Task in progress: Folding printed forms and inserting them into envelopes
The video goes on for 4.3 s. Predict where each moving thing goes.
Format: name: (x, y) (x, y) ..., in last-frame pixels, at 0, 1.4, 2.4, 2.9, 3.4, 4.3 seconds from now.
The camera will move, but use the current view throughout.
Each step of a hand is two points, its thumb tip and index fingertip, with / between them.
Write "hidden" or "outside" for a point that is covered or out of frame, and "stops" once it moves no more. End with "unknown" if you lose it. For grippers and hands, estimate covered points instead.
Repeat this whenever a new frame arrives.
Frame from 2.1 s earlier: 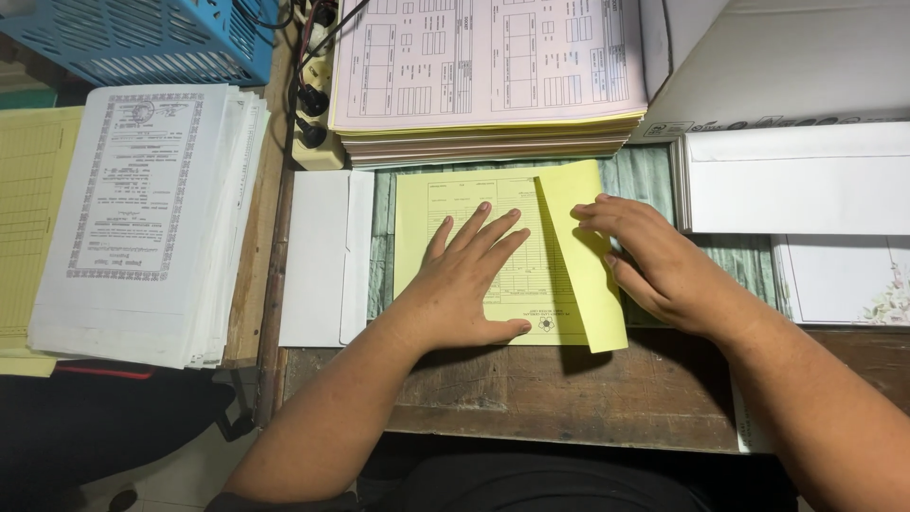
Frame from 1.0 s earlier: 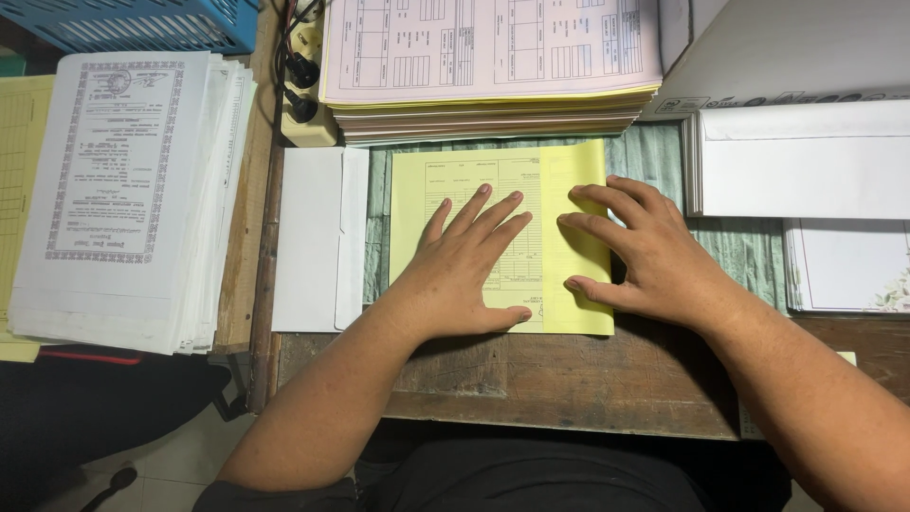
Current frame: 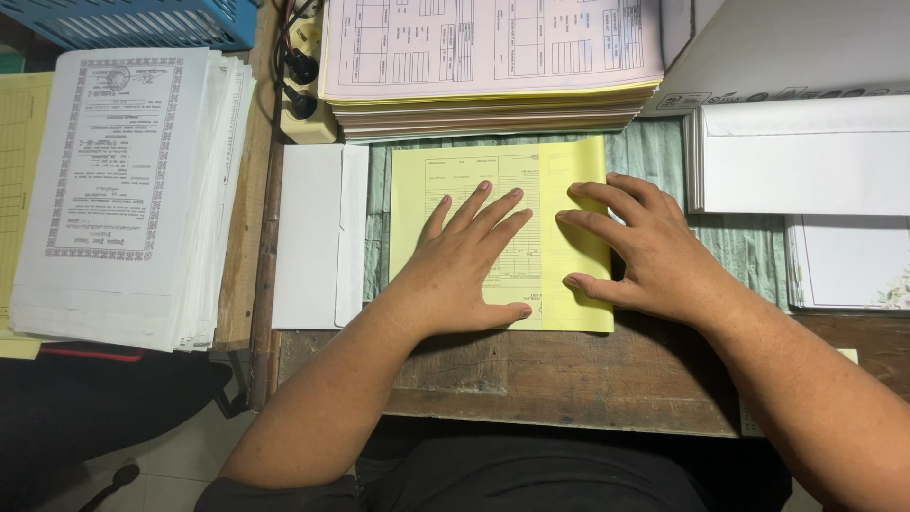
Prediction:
yellow printed form: (502, 236) (502, 237) (496, 237) (501, 237) (498, 239) (538, 221)
left hand: (525, 317)/(527, 218) (553, 316)/(542, 213) (551, 314)/(538, 209) (552, 315)/(540, 209) (551, 315)/(539, 210) (547, 274)/(507, 160)
right hand: (572, 281)/(562, 217) (568, 281)/(557, 216) (582, 428)/(590, 320) (548, 240)/(591, 153) (598, 454)/(593, 363) (610, 226)/(618, 183)

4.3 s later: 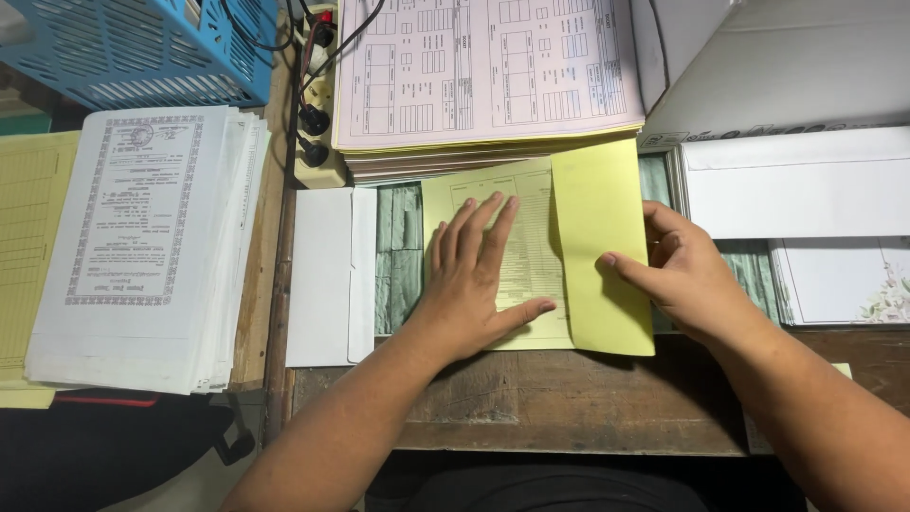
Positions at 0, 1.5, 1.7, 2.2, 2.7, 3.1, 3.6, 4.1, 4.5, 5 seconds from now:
yellow printed form: (540, 253) (567, 285) (565, 300) (566, 286) (568, 286) (566, 288) (546, 284) (533, 284) (524, 280) (523, 280)
left hand: (552, 303)/(509, 198) (538, 313)/(520, 267) (539, 321)/(519, 282) (534, 289)/(506, 198) (543, 330)/(537, 243) (542, 331)/(542, 248) (539, 326)/(536, 246) (521, 296)/(522, 241) (538, 315)/(532, 233) (535, 316)/(528, 238)
right hand: (608, 255)/(612, 215) (639, 296)/(645, 291) (634, 297)/(641, 288) (646, 283)/(648, 289) (644, 263)/(630, 280) (619, 246)/(645, 222) (622, 255)/(613, 237) (582, 303)/(568, 264) (577, 317)/(568, 254) (582, 320)/(574, 254)

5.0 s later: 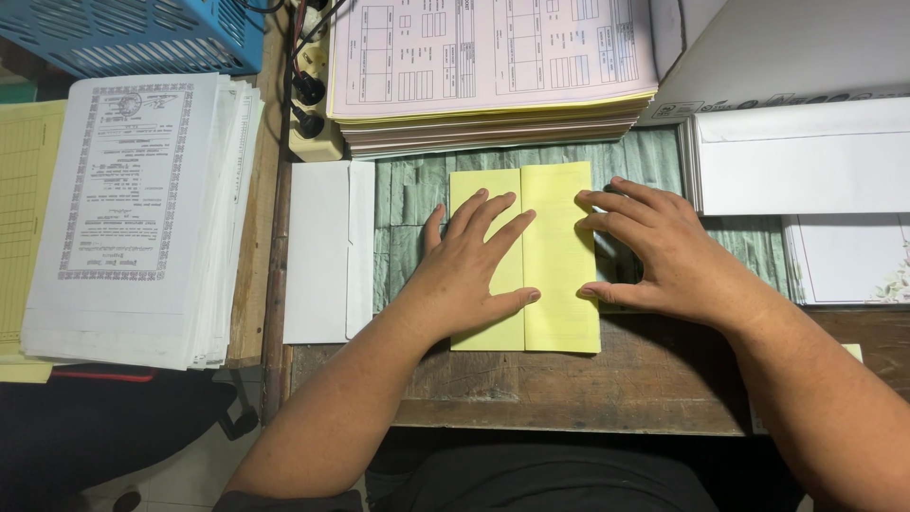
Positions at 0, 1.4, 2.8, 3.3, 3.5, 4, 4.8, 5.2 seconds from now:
yellow printed form: (525, 257) (526, 261) (523, 261) (536, 241) (561, 186) (512, 252) (537, 244) (538, 245)
left hand: (537, 295)/(531, 215) (541, 345)/(529, 209) (541, 348)/(524, 213) (553, 317)/(509, 170) (455, 215)/(450, 168) (466, 226)/(442, 183) (520, 267)/(524, 213) (544, 276)/(530, 199)
right hand: (585, 299)/(578, 231) (565, 291)/(573, 185) (542, 237)/(542, 163) (580, 226)/(602, 143) (603, 246)/(620, 211) (581, 345)/(531, 278) (578, 268)/(557, 217) (580, 286)/(571, 190)

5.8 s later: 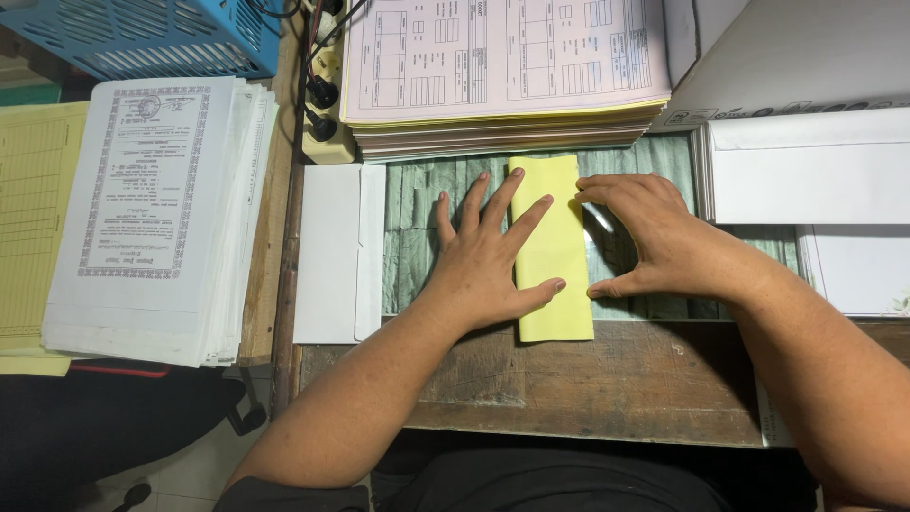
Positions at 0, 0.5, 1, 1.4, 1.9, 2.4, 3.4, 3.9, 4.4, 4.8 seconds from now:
yellow printed form: (550, 249) (550, 249) (549, 251) (548, 252) (547, 252) (546, 255) (558, 281) (558, 268) stops
left hand: (562, 285)/(549, 199) (563, 286)/(553, 199) (563, 286)/(553, 200) (563, 287)/(552, 200) (563, 287)/(548, 196) (566, 268)/(526, 176) (587, 342)/(560, 267) (586, 312)/(529, 210) (594, 317)/(554, 219) (592, 306)/(554, 213)
right hand: (591, 300)/(576, 201) (594, 303)/(575, 205) (595, 301)/(568, 240) (582, 288)/(568, 202) (583, 288)/(564, 200) (581, 289)/(565, 202) (581, 282)/(571, 206) (578, 284)/(567, 206) (603, 216)/(596, 176) (739, 219)/(759, 163)

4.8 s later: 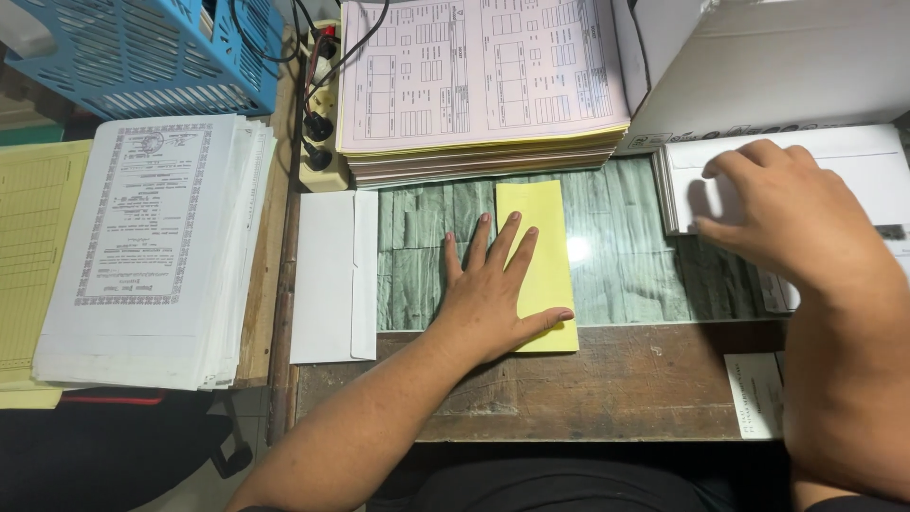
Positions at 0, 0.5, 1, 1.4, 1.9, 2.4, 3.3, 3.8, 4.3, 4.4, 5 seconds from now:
yellow printed form: (536, 266) (545, 263) (545, 324) (545, 324) (545, 324) (544, 301) (542, 265) (580, 279) (588, 287) (589, 288) (669, 244)
white envelope: (786, 179) (785, 180) (561, 232) (532, 255) (532, 236) (538, 249) (473, 219) (488, 220) (488, 222) (489, 222) (484, 216)
left hand: (572, 312)/(533, 229) (577, 316)/(542, 233) (567, 282)/(553, 294) (552, 266)/(546, 267) (513, 225)/(499, 209) (569, 306)/(461, 184) (485, 257)/(435, 162) (489, 258)/(440, 170) (488, 256)/(438, 168) (488, 257)/(438, 168) (490, 247)/(429, 166)
right hand: (696, 229)/(709, 179) (735, 212)/(731, 203) (566, 269)/(557, 251) (565, 276)/(565, 191) (573, 244)/(563, 224) (549, 263)/(555, 249) (566, 263)/(534, 248) (569, 300)/(556, 271) (596, 303)/(567, 267) (599, 303)/(568, 266) (671, 234)/(619, 223)

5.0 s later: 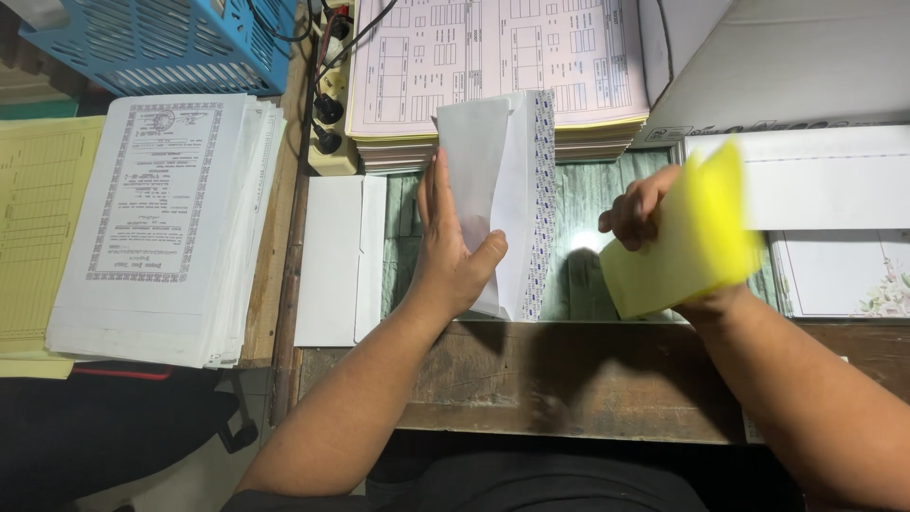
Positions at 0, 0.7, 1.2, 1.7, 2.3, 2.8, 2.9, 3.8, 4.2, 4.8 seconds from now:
yellow printed form: (690, 239) (630, 209) (602, 219) (591, 222) (584, 229) (569, 220) (565, 223) hidden hidden hidden
white envelope: (495, 205) (495, 201) (498, 203) (507, 203) (524, 205) (510, 204) (514, 206) (550, 215) (559, 215) (523, 207)
left hand: (500, 237)/(441, 152) (504, 234)/(433, 152) (512, 248)/(439, 153) (522, 262)/(452, 154) (531, 272)/(471, 160) (533, 263)/(459, 156) (537, 265)/(464, 157) (556, 280)/(491, 169) (559, 285)/(498, 170) (553, 262)/(471, 167)
right hand: (689, 230)/(634, 218) (653, 200)/(636, 172) (606, 222)/(591, 187) (588, 231)/(573, 209) (581, 241)/(572, 224) (585, 239)/(578, 228) (579, 239)/(571, 231) (564, 253)/(559, 243) (559, 254)/(552, 239) (616, 211)/(578, 238)

